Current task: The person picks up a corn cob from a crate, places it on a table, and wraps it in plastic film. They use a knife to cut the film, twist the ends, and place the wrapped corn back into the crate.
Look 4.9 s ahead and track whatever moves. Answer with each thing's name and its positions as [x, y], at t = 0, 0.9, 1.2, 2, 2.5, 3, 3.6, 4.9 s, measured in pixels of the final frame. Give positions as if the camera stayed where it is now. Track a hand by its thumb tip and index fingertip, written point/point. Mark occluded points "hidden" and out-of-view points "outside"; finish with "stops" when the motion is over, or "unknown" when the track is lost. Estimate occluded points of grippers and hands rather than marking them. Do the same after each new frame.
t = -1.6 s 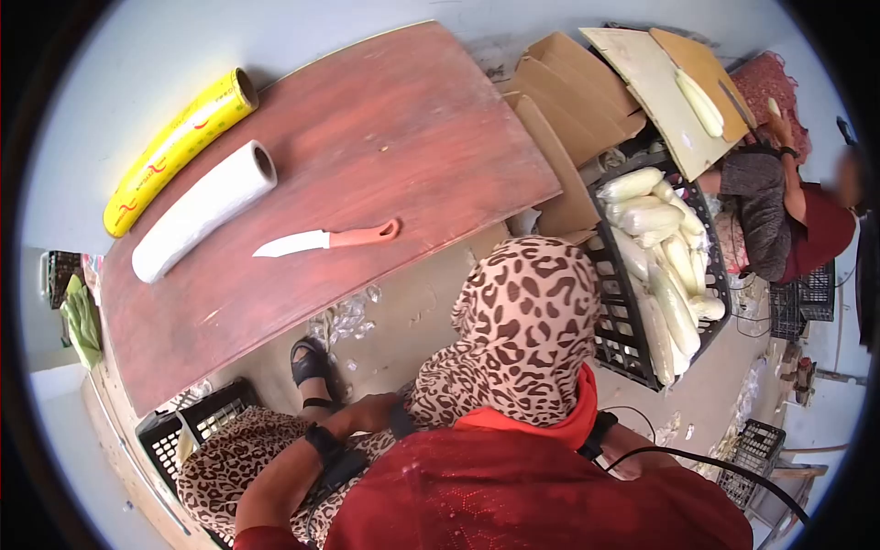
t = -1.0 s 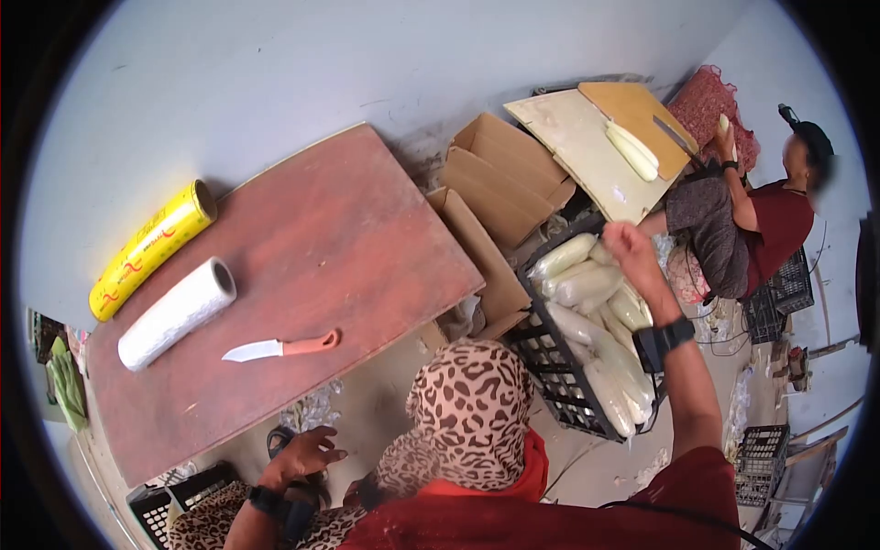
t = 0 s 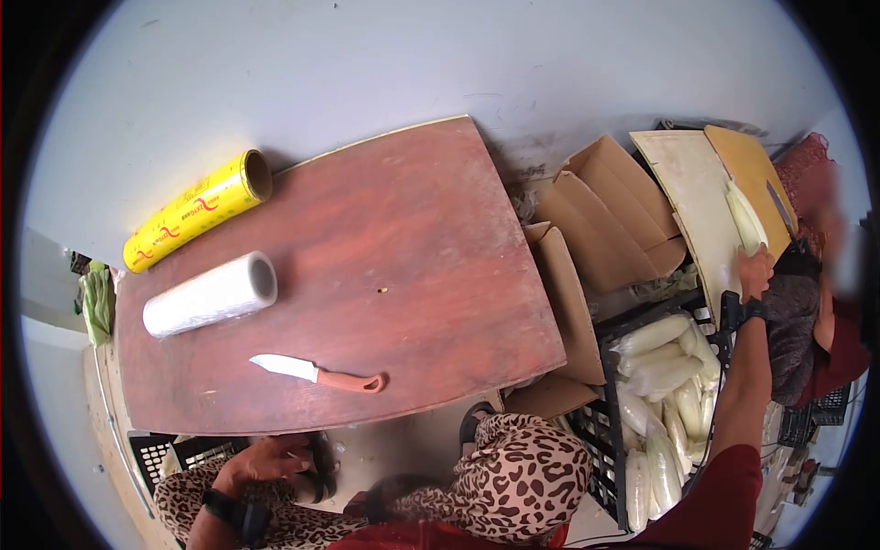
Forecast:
pale husked corn cob: [744, 223] [741, 232] [730, 240] [232, 412] [255, 361] [308, 371] [322, 386] [335, 405]
white roll of clear plastic film: [209, 294] [209, 294] [209, 294] [198, 296] [221, 286] [258, 293] [254, 297] [238, 312]
left hand: [307, 466]/[307, 447] [312, 479]/[314, 452] [299, 501]/[301, 462] [143, 375]/[141, 351] [149, 314]/[146, 305] [176, 334]/[174, 309] [190, 348]/[174, 319] [201, 358]/[208, 361]
right hand: [740, 250]/[764, 243] [734, 255]/[741, 264] [743, 263]/[730, 263] [199, 225]/[192, 288] [236, 304]/[251, 289] [293, 309]/[307, 282] [341, 389]/[317, 325] [348, 404]/[349, 390]

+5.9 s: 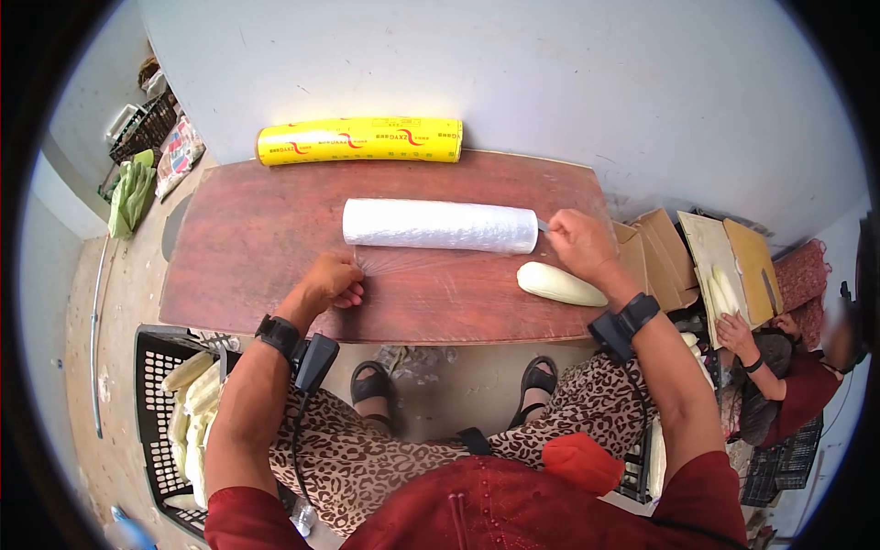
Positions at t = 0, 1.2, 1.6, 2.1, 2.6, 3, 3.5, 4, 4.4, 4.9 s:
pale husked corn cob: [560, 285] [560, 285] [560, 285] [560, 285] [560, 285] [560, 285] [560, 285] [554, 280] [513, 294] [442, 266]
left hand: [361, 274]/[362, 278] [362, 274]/[361, 279] [360, 274]/[360, 279] [355, 277]/[355, 285] [352, 278]/[353, 283] [344, 263]/[337, 253] [457, 325]/[449, 269] [454, 340]/[447, 283] [454, 343]/[446, 284] [455, 348]/[448, 284]
right hand: [550, 239]/[556, 234] [490, 265]/[490, 268] [499, 283]/[497, 283] [503, 296]/[500, 296] [476, 311]/[471, 277] [475, 326]/[471, 284] [484, 336]/[478, 301] [551, 297]/[555, 261] [523, 317]/[509, 277] [459, 281]/[447, 250]

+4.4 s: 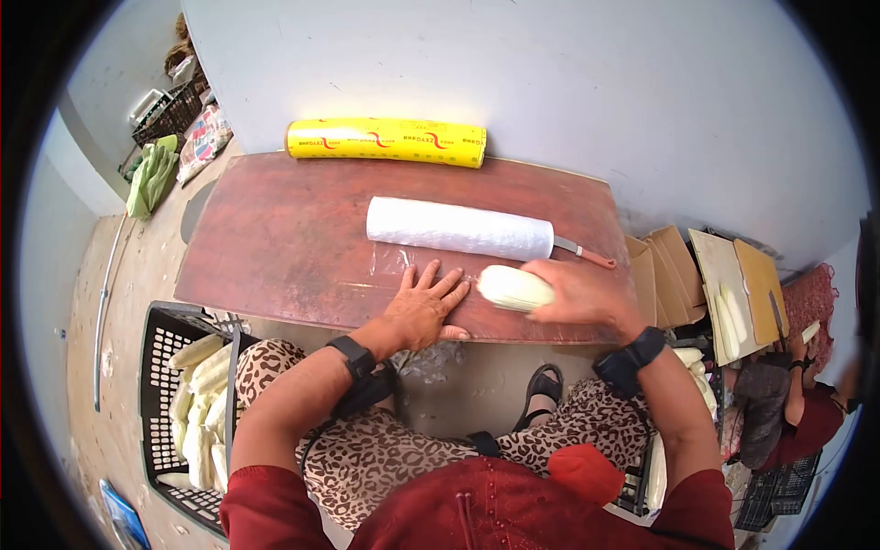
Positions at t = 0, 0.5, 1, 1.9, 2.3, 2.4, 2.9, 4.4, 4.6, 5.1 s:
pale husked corn cob: [528, 291] [461, 262] [462, 235] [453, 248] [446, 242] [444, 238] [443, 251] [457, 254] stops
left hand: [468, 338]/[463, 283] [468, 343]/[465, 283] [469, 349]/[465, 284] [461, 353]/[465, 291] [459, 353]/[465, 291] [459, 353]/[465, 291] [448, 348]/[457, 298] [372, 261]/[368, 260] stops
right hand: [536, 316]/[525, 277] [476, 280]/[466, 249] [473, 258]/[468, 221] [467, 267]/[453, 236] [462, 262]/[448, 230] [461, 261]/[447, 229] [463, 269]/[445, 242] [530, 294]/[537, 292] [524, 291]/[530, 292] [531, 284]/[531, 284]

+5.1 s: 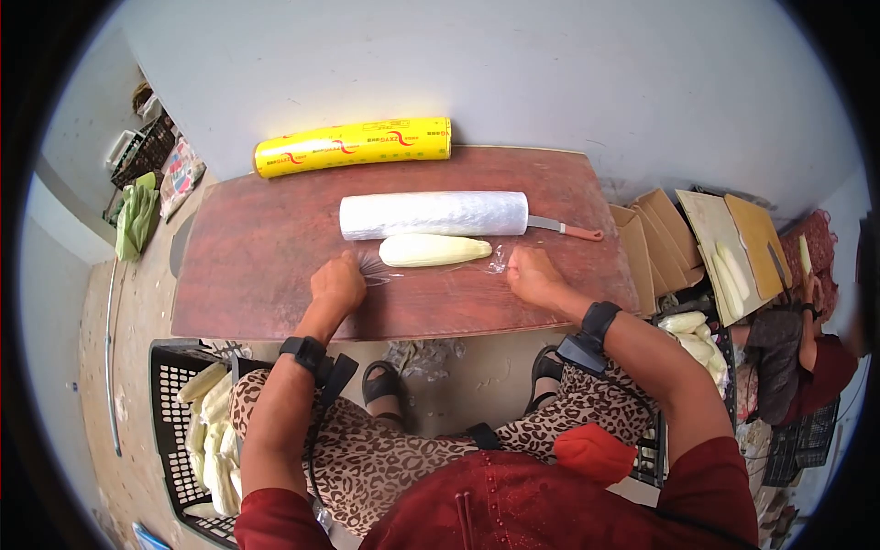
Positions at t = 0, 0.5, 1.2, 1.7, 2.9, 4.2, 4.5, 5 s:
left hand: [351, 269]/[349, 269] [401, 282]/[403, 271] [478, 296]/[496, 267] [477, 298]/[494, 263] [475, 316]/[488, 290] [358, 314]/[345, 303] [348, 280]/[341, 283] [351, 277]/[346, 278]
right hand: [515, 270]/[515, 270] [513, 275]/[518, 275] [513, 261]/[513, 261] [506, 262]/[509, 258] [528, 289]/[526, 284] [538, 293]/[536, 287] [489, 261]/[479, 245] [474, 255]/[468, 246]

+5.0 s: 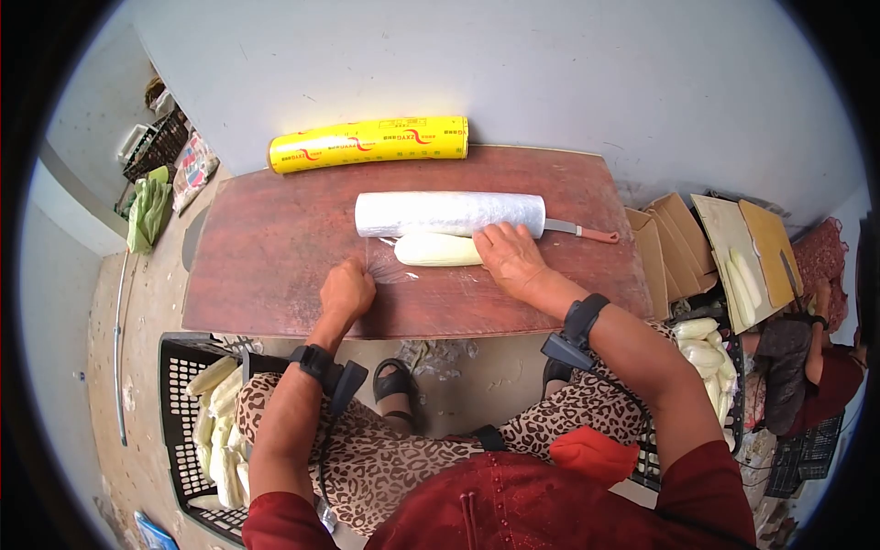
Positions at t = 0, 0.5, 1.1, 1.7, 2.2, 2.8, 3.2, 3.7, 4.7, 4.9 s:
pale husked corn cob: [447, 249] [451, 253] [453, 259] [450, 259] [450, 262] [450, 258] [449, 256] [448, 255] [450, 282] [449, 298]
white roll of clear plastic film: [450, 213] [450, 213] [450, 213] [450, 213] [450, 213] [450, 213] [450, 213] [450, 213] [451, 239] [448, 253]
left hand: [365, 275]/[360, 275] [364, 276]/[357, 276] [364, 276]/[357, 277] [363, 278]/[357, 277] [386, 278]/[381, 273] [395, 279]/[393, 276] [403, 288]/[402, 288] [402, 280]/[400, 280] [406, 297]/[400, 296] [407, 315]/[400, 315]
right hand: [490, 256]/[483, 247] [492, 264]/[489, 251] [486, 274]/[476, 245] [480, 275]/[480, 255] [481, 273]/[478, 253] [479, 274]/[463, 244] [479, 274]/[464, 244] [474, 278]/[459, 244] [475, 300]/[465, 272] [480, 317]/[467, 290]

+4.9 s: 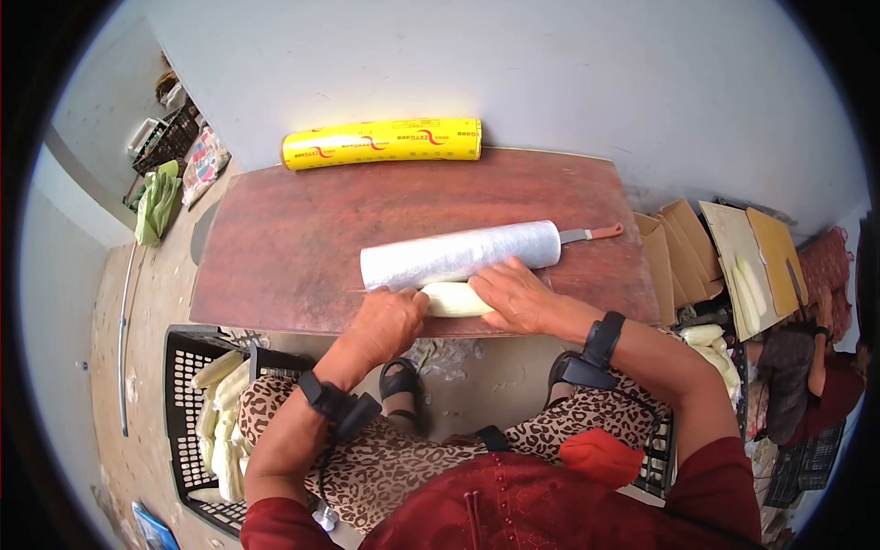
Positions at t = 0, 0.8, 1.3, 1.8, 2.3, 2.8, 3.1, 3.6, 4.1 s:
pale husked corn cob: [459, 298] [463, 311] [475, 310] [485, 308] [481, 303] [473, 298] [467, 303] [460, 299] [459, 299]
white roll of clear plastic film: [461, 253] [458, 264] [458, 264] [447, 246] [435, 220] [440, 233] stops
left hand: [418, 314]/[411, 313] [441, 317]/[443, 289] [459, 332]/[461, 300] [460, 329]/[464, 300] [459, 325]/[461, 295] [458, 321]/[457, 288] [456, 317]/[456, 288] [430, 327]/[410, 290] [397, 309]/[390, 307]
right hand: [490, 317]/[479, 290] [494, 325]/[476, 296] [492, 324]/[481, 303] [473, 267]/[466, 254] [467, 217]/[457, 190] [490, 330]/[468, 287] [480, 326]/[466, 288] [478, 317]/[465, 285] [478, 313]/[463, 284]

